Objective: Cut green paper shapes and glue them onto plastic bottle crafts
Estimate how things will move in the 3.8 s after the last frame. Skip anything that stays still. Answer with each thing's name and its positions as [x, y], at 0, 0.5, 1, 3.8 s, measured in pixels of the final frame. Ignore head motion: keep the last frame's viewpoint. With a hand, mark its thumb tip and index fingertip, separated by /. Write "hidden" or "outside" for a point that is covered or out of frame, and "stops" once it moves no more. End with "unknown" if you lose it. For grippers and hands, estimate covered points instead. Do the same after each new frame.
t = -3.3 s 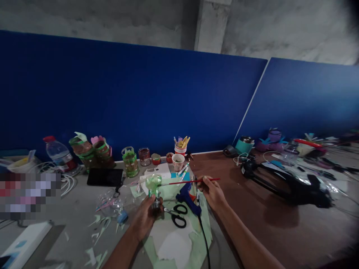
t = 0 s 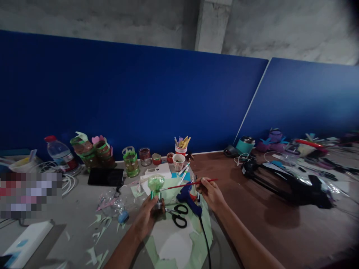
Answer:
thin red paintbrush: [190, 184] [190, 185] [195, 177] hidden

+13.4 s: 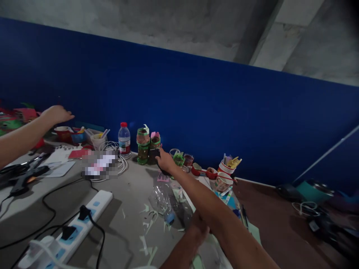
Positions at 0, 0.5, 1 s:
black smartphone: [155, 153] [148, 163] [153, 164]
right hand: [157, 157]/[156, 149] [149, 167]/[147, 165] [161, 165]/[156, 158]

